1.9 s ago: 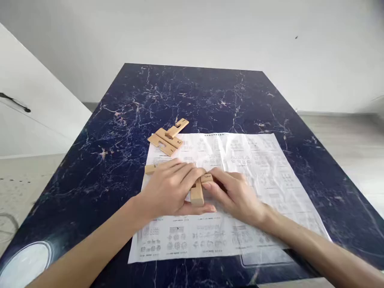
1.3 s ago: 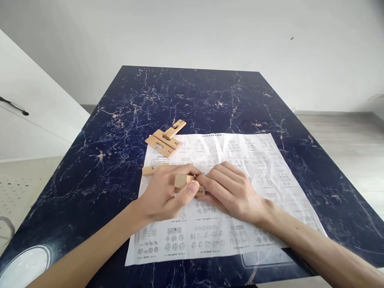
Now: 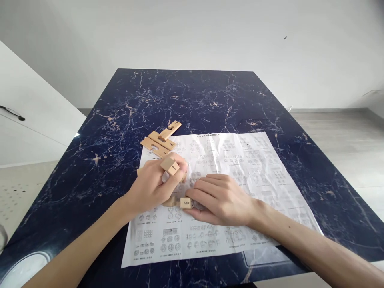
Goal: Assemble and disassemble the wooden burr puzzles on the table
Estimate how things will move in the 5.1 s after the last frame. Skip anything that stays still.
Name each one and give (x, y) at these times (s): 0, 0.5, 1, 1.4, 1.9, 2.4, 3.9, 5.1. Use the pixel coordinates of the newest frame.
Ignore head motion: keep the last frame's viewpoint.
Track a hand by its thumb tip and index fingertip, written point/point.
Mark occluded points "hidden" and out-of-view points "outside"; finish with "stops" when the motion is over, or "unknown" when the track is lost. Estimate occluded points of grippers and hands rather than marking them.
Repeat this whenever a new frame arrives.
thick notched wooden bar: (172, 168) (161, 162) (183, 203) (184, 207) (181, 194) (175, 183) (161, 181) (157, 181)
thick notched wooden bar with marking: (178, 202) (172, 195) hidden hidden hidden hidden hidden (150, 171)
left hand: (184, 166)/(182, 179) (182, 162)/(178, 159) (197, 205)/(178, 205) (194, 206)/(179, 207) (192, 197)/(178, 192) (187, 189)/(170, 181) (183, 192)/(180, 165) (180, 127)/(168, 134)
right hand: (183, 209)/(192, 203) (187, 193)/(181, 191) (200, 177)/(194, 173) (200, 177)/(194, 173) (200, 178)/(194, 174) (197, 183)/(190, 184) (197, 186)/(188, 188) (196, 185)/(189, 186)

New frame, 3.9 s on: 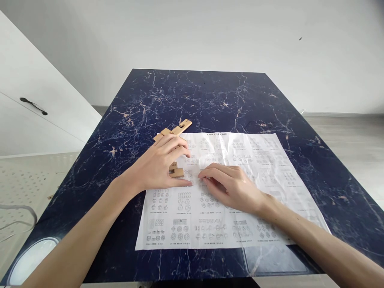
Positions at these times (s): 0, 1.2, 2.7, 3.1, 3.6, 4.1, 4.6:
flat slotted wooden piece marked 3: (181, 128) (182, 125) (170, 138) (173, 138) (173, 131) (172, 130) (170, 129)
flat slotted wooden piece marked 2: (167, 133) (167, 133) (172, 141) (173, 141) (173, 136) stops
flat slotted wooden piece with side notch: (159, 138) (159, 138) (159, 138) (159, 138) (172, 142) stops
left hand: (192, 185)/(191, 159) (192, 124)/(179, 130) (170, 137)/(167, 137) (172, 131)/(172, 132) (173, 128)/(167, 134) (174, 128)/(162, 137) (173, 130)/(160, 136)

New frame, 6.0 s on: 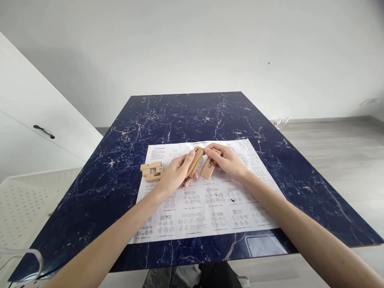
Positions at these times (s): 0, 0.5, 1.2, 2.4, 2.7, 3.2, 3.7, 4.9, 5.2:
flat slotted wooden piece marked 3: (193, 162) (188, 161) (188, 158) (189, 158) (186, 157) (186, 158) (185, 161) (188, 156) (189, 155)
flat slotted wooden piece marked 2: (196, 163) (192, 162) (194, 159) (198, 143) (196, 143) (194, 145) (191, 149) (196, 144) (196, 145)
flat slotted wooden piece with side notch: (210, 166) (203, 171) (197, 175) stops
left hand: (197, 152)/(199, 167) (189, 150)/(195, 173) (197, 161)/(197, 170) (192, 158)/(195, 162) (189, 156)/(190, 166) (195, 164)/(189, 168) (195, 169)/(194, 164) (191, 158)/(199, 162) (191, 159)/(199, 163)
right hand: (203, 148)/(204, 156) (202, 154)/(209, 165) (204, 154)/(204, 161) (207, 144)/(212, 148) (203, 148)/(213, 152) (200, 151)/(209, 153) (199, 156)/(204, 154) (204, 152)/(209, 151) (205, 153)/(207, 152)

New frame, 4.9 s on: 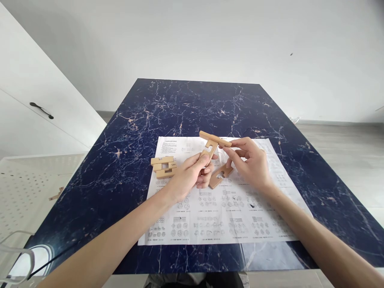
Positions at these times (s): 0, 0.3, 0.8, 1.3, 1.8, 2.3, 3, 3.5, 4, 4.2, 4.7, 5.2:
flat slotted wooden piece marked 3: (208, 152) (209, 151) (207, 148) (209, 146) (212, 142) (212, 142) (211, 144) (212, 145) (217, 146) (218, 145) (223, 150) (221, 148)
flat slotted wooden piece marked 2: (215, 139) (215, 140) (207, 149) (208, 150) (210, 151) (210, 150) (210, 151) (210, 152) (214, 152) (213, 152) (217, 155) (214, 154)
flat slotted wooden piece with side notch: (220, 175) (220, 175) (220, 175) (220, 175) (220, 175) (220, 175) (219, 173) (220, 174) (230, 153) (240, 144) (237, 155) (235, 153)
left hand: (211, 154)/(219, 160) (211, 156)/(219, 161) (210, 151)/(213, 163) (211, 151)/(214, 163) (211, 155)/(217, 166) (214, 154)/(217, 162) (212, 157)/(212, 166) (212, 158)/(210, 170) (213, 159)/(213, 170) stops
right hand: (225, 149)/(230, 148) (226, 151)/(227, 149) (220, 159)/(220, 157) (224, 159)/(218, 160) (228, 160)/(222, 163) (224, 159)/(223, 156) (210, 184)/(210, 167) (209, 179)/(216, 170) (221, 153)/(236, 163) (232, 141)/(243, 154) (235, 147)/(233, 162) (233, 142)/(232, 157)

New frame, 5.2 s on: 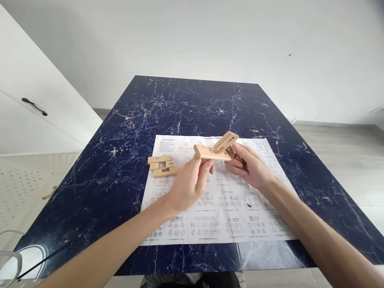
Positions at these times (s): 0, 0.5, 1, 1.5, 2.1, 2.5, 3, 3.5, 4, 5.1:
flat slotted wooden piece marked 3: (220, 147) (216, 151) (217, 154) (224, 160) hidden hidden hidden (231, 169) (229, 168) (243, 168)
flat slotted wooden piece marked 2: (212, 153) (212, 155) (212, 157) (219, 164) hidden hidden hidden (235, 169) (231, 167) (243, 173)
flat slotted wooden piece with side notch: (233, 153) (246, 140) (251, 139) (254, 165) (230, 172) (226, 173) (226, 172) (231, 168) (226, 169) (244, 168)
left hand: (211, 161)/(212, 171) (212, 162)/(208, 173) (212, 165)/(210, 173) (214, 173)/(215, 173) (217, 179)/(217, 178) (217, 182)/(218, 180) (213, 185)/(217, 183) (218, 179)/(217, 178) (216, 175)/(212, 179) (223, 181)/(214, 182)
right hand: (231, 142)/(230, 156) (245, 128)/(240, 139) (245, 131)/(237, 136) (251, 164)/(246, 179) (230, 179)/(220, 159) (224, 177)/(219, 160) (229, 181)/(229, 165) (232, 180)/(243, 167) (228, 175)/(236, 165) (252, 180)/(243, 169)

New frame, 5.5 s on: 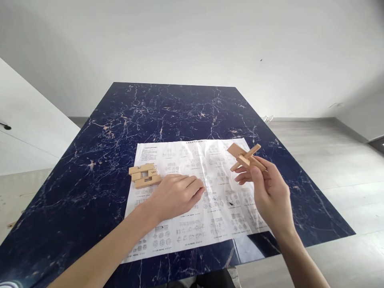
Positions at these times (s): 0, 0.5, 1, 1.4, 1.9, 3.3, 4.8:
thick notched wooden bar: (142, 168) (142, 168) (142, 168) (142, 168) (139, 169) (194, 189) (191, 164)
thick notched wooden bar: (148, 182) (148, 182) (148, 182) (148, 182) (145, 182) (207, 200) (208, 200)
thick notched wooden bar with marking: (144, 174) (144, 174) (144, 174) (144, 174) (143, 176) (200, 194) (207, 188)
flat slotted wooden piece marked 3: (245, 158) (249, 145) stops
flat slotted wooden piece marked 2: (245, 162) (249, 146) stops
flat slotted wooden piece with side notch: (246, 158) (249, 146) stops
left hand: (202, 186)/(197, 192) (202, 187)/(198, 193) (203, 188)/(199, 193) (199, 181)/(194, 188) (151, 190)/(136, 163) (192, 212)/(194, 185) (197, 160)/(199, 172)
right hand: (252, 166)/(247, 159) (252, 145)/(250, 148) (253, 163)/(259, 155) (233, 198)/(227, 197) (230, 203)/(222, 205) stops

